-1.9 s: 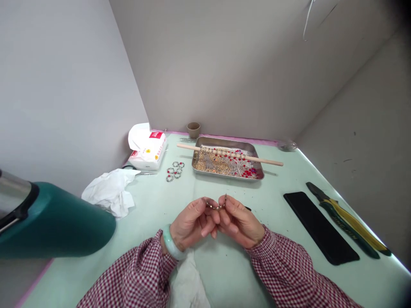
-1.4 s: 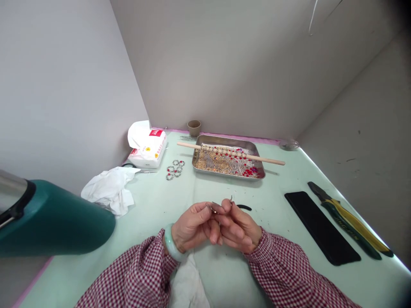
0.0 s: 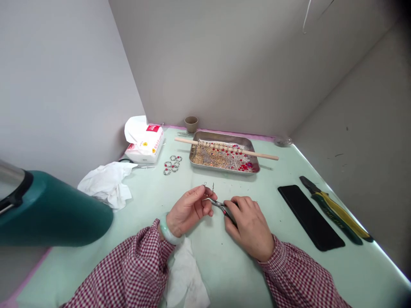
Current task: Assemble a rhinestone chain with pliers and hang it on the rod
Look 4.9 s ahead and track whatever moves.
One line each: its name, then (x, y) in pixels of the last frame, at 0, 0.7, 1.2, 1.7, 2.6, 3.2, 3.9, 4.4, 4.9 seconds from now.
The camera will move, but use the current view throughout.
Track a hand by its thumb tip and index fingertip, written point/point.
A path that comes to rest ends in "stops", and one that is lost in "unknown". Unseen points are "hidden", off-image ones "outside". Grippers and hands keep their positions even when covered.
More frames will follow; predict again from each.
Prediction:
left hand: (205, 188)/(212, 195) (202, 187)/(203, 200) (205, 192)/(202, 202) (206, 195)/(201, 204) (211, 191)/(209, 202) stops
right hand: (229, 216)/(224, 205) (229, 204)/(219, 213) (229, 206)/(221, 214) (229, 207)/(222, 215) (228, 203)/(220, 212) (224, 207)/(217, 214) (225, 206)/(215, 215) (225, 206)/(218, 217) (225, 211)/(222, 206)

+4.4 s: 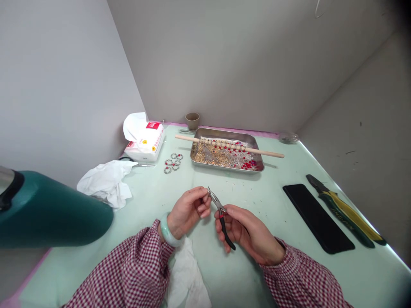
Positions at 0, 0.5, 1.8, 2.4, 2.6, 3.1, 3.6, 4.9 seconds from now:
black-handled needle-nose pliers: (223, 215) (229, 208) (228, 210) (229, 210) (231, 208) (230, 209) (232, 208) (230, 215)
left hand: (209, 189)/(205, 201) (211, 191)/(207, 201) (212, 191)/(207, 201) (213, 192)/(210, 202) (212, 193)/(210, 200) (214, 199)/(215, 201) (210, 198)/(217, 193) (214, 196)/(212, 193)
right hand: (227, 207)/(220, 218) (227, 211)/(224, 207) (226, 208)/(223, 213) (229, 209)/(223, 212) (230, 208)/(225, 209) (229, 210)/(225, 209) (229, 209)/(226, 207) (235, 210)/(222, 214)

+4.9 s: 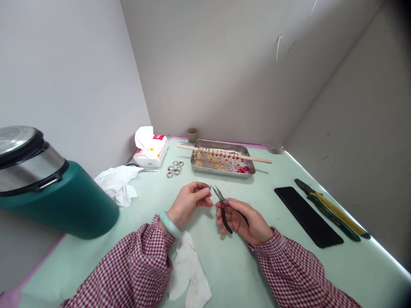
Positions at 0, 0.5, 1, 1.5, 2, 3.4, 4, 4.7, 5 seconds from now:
black-handled needle-nose pliers: (225, 206) (227, 211) (232, 213) (231, 213) (231, 209) (222, 195) (227, 196) (222, 204) (219, 204)
left hand: (211, 189)/(210, 189) (212, 189)/(214, 186) (212, 192)/(217, 191) (212, 191)/(216, 191) (209, 186)/(210, 187) (212, 188)/(212, 200) (207, 183)/(209, 190) (210, 185)/(211, 190) (214, 188)/(212, 193)
right hand: (229, 201)/(219, 206) (231, 205)/(220, 211) (233, 208)/(224, 215) (232, 208)/(223, 217) (233, 204)/(222, 211) (227, 201)/(226, 199) (228, 192)/(219, 198) (226, 197)/(216, 203) (221, 198)/(213, 206)

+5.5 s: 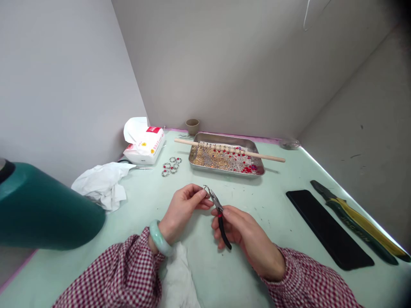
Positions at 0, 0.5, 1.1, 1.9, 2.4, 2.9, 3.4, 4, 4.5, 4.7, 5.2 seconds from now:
small beaded metal chain ring: (207, 191) (210, 192) (216, 193) (225, 192) (216, 200) (217, 200) (217, 204) (218, 215) (218, 215) (217, 214) (219, 222)
black-handled needle-nose pliers: (222, 215) (219, 214) (217, 212) (230, 213) (222, 220) (226, 215) (233, 218) (233, 224) (227, 218) (232, 220) (233, 224)
left hand: (208, 190)/(208, 195) (211, 193)/(208, 194) (216, 198)/(210, 191) (232, 217)/(237, 220) (221, 201)/(221, 199) (219, 206)/(222, 191) (224, 215)/(226, 197) (223, 226)/(232, 209) (222, 227)/(236, 210) (221, 222)/(234, 205) (220, 230)/(238, 215)
right hand: (223, 208)/(213, 215) (220, 211)/(209, 213) (220, 206)/(220, 225) (234, 209)/(233, 219) (223, 214)/(229, 232) (225, 217)/(227, 227) (228, 220)/(223, 221) (229, 228)/(226, 232) (228, 221)/(216, 216) (226, 220)/(220, 222) (227, 225)/(220, 226)

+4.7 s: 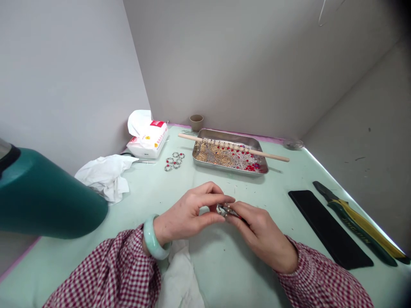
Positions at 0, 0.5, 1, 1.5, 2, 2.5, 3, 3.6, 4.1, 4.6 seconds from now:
small beaded metal chain ring: (222, 210) (224, 218) (225, 219) (229, 214) (233, 206) (235, 201) (223, 207) (215, 191) (222, 200) (225, 204)
black-handled needle-nose pliers: (236, 216) (237, 220) (233, 228) (235, 223) (238, 221) (237, 217) (233, 221) (233, 224) (230, 224) (230, 224)
left hand: (226, 217)/(240, 201) (225, 225)/(244, 210) (227, 226)/(247, 212) (231, 236)/(246, 201) (235, 250)/(236, 236) (233, 240)/(240, 213) (233, 220)/(234, 215) (216, 189)/(219, 193) (221, 198)/(225, 202) (225, 201)/(223, 208)
right hand: (230, 216)/(224, 218) (231, 221)/(223, 221) (232, 230)/(232, 244) (231, 226)/(231, 239) (231, 228)/(224, 235) (233, 221)/(233, 234) (226, 221)/(223, 236) (226, 226)/(232, 238) (233, 209)/(229, 202) (230, 207)/(228, 209)

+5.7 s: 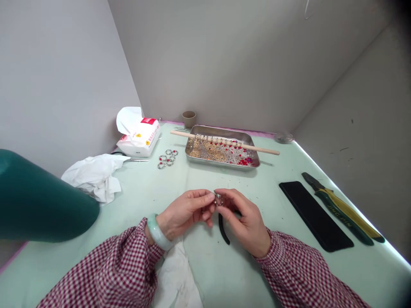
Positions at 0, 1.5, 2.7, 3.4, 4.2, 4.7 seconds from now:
small beaded metal chain ring: (217, 199) (209, 190) (203, 184) (206, 184) (210, 193) (221, 192)
black-handled needle-nose pliers: (222, 219) (223, 212) (217, 206) (217, 202) (224, 206) (217, 206)
left hand: (214, 194)/(217, 203) (209, 189)/(211, 191) (200, 176)/(207, 184) (208, 186)/(208, 179) (216, 201)/(214, 180) (231, 234)/(227, 216)
right hand: (222, 206)/(218, 192) (219, 220)/(224, 208) (221, 197)/(212, 206) (216, 207)/(206, 198) (220, 212)/(211, 206) (223, 206)/(213, 208)

